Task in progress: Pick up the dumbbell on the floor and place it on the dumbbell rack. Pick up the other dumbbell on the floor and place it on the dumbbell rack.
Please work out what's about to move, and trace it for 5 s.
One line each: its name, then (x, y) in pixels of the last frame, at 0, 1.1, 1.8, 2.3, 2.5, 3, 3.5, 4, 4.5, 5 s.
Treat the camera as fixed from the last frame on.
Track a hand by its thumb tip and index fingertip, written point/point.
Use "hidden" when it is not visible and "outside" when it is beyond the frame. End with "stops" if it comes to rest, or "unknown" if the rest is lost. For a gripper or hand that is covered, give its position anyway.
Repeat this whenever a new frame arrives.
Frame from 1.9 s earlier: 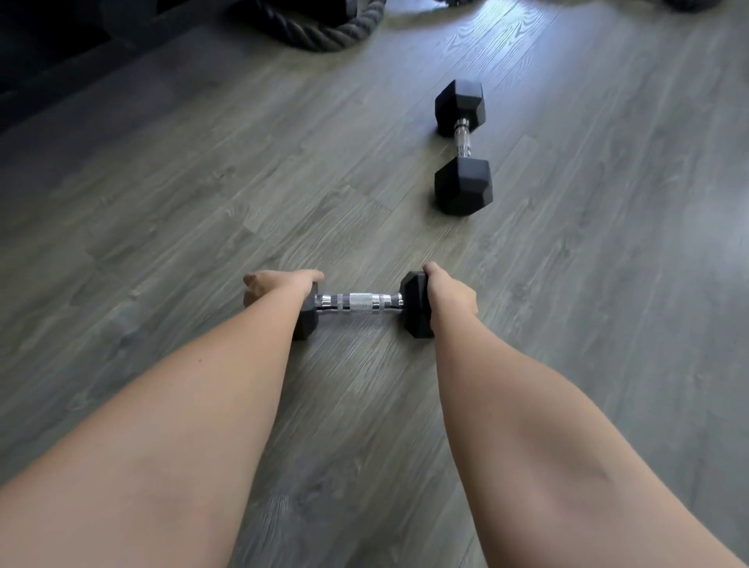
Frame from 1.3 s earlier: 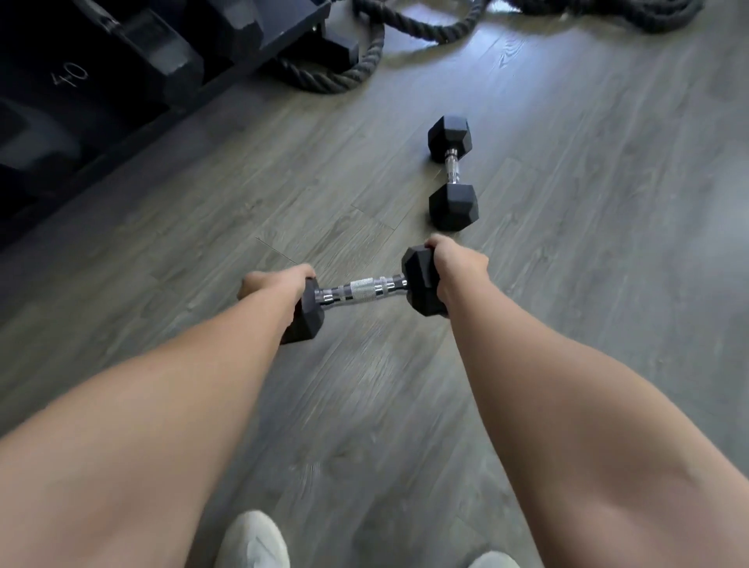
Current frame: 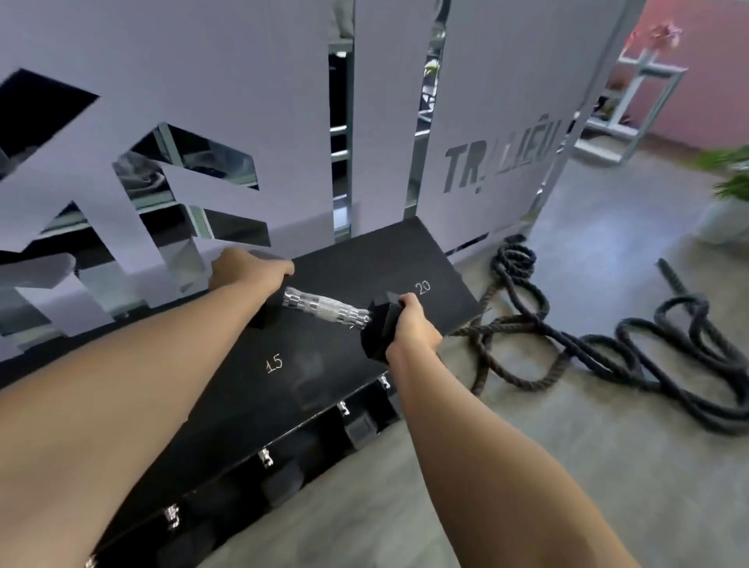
small black hex dumbbell: (326, 308) (266, 349) (279, 358) stops
small black hex dumbbell: (518, 547) (518, 547) (518, 547) (518, 547) (518, 547) (518, 547) (518, 547) (518, 547) (518, 547) (578, 508)
left hand: (295, 264)/(266, 274) (259, 315)/(235, 304) (270, 284)/(251, 285) (390, 233)/(381, 254) (537, 297)/(521, 317) (744, 444)/(715, 443) (623, 506)/(608, 495) (549, 529)/(537, 502) (532, 535)/(519, 516) (589, 479)/(567, 462)
right hand: (397, 294)/(400, 315) (308, 365)/(304, 375) (323, 302)/(321, 307) (462, 264)/(467, 276) (614, 327)/(613, 335) outside outside outside outside (619, 564)/outside

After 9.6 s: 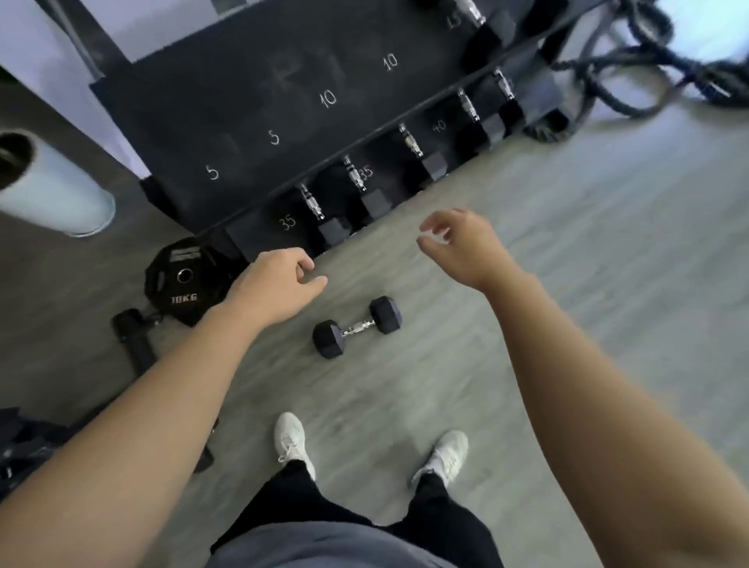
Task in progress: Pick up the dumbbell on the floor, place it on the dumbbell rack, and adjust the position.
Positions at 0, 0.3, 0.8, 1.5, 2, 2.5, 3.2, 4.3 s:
left hand: (325, 276)/(313, 268) (303, 286)/(293, 283) (316, 308)/(301, 319) (321, 320)/(326, 327) (327, 323)/(329, 333) (330, 306)/(323, 314) (328, 302)/(325, 311) (328, 300)/(324, 305)
right hand: (422, 238)/(421, 231) (371, 269)/(372, 268) (372, 289)/(382, 288) (378, 297)/(383, 301) (377, 298)/(380, 306) (387, 318)/(385, 326) (385, 318)/(385, 325) (382, 327)/(380, 335)

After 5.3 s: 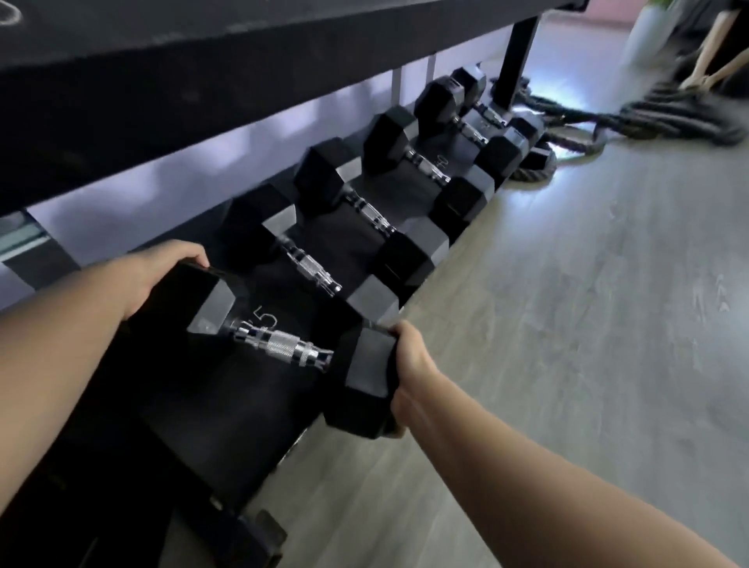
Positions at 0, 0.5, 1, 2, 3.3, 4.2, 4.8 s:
large black hex dumbbell: (281, 345) (258, 359) (257, 359) (254, 356) (247, 357) (225, 343) (227, 342)
right hand: (381, 324)/(367, 349) (341, 336)/(320, 360) (351, 342)/(335, 354) (263, 346)/(281, 352) (219, 357)/(233, 357) (190, 337)/(208, 344) (214, 299)/(219, 302)

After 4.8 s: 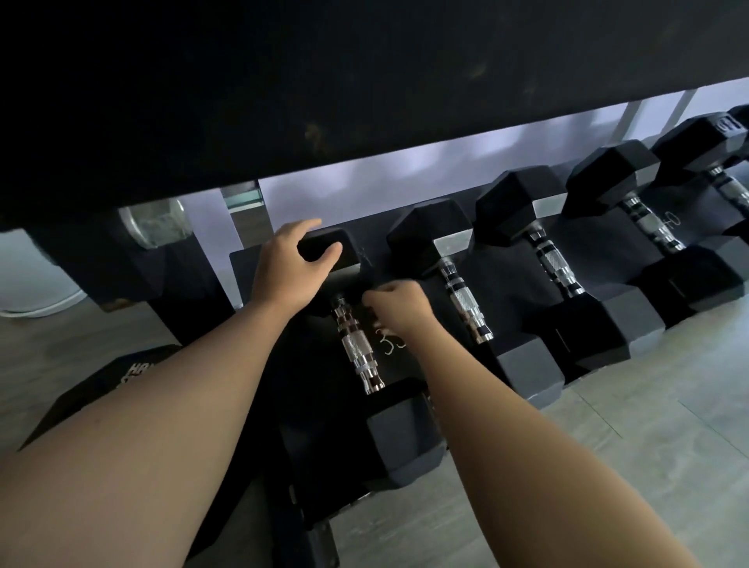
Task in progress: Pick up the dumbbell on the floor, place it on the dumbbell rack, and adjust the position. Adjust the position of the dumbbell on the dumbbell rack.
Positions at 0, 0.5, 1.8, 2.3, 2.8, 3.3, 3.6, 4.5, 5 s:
left hand: (334, 243)/(319, 220) (345, 269)/(318, 238) unknown
right hand: (362, 299)/(365, 303) (368, 286)/(382, 246) unknown

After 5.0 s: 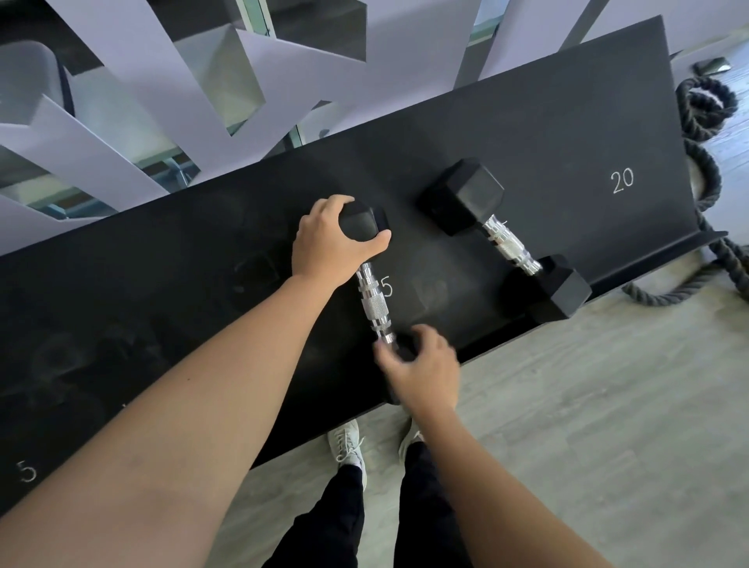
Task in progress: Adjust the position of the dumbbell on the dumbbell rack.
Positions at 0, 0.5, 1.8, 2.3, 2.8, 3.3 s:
small black hex dumbbell: (374, 303) (378, 304) (396, 315) stops
left hand: (387, 232)/(353, 202) (386, 231)/(353, 203) (521, 210)/(477, 149) (520, 201)/(503, 138) (524, 201)/(520, 141) (526, 202)/(522, 135)
right hand: (382, 341)/(406, 338) (362, 373)/(400, 334) (521, 283)/(559, 246) (519, 301)/(551, 259) (508, 299)/(545, 270) (509, 296)/(547, 270)

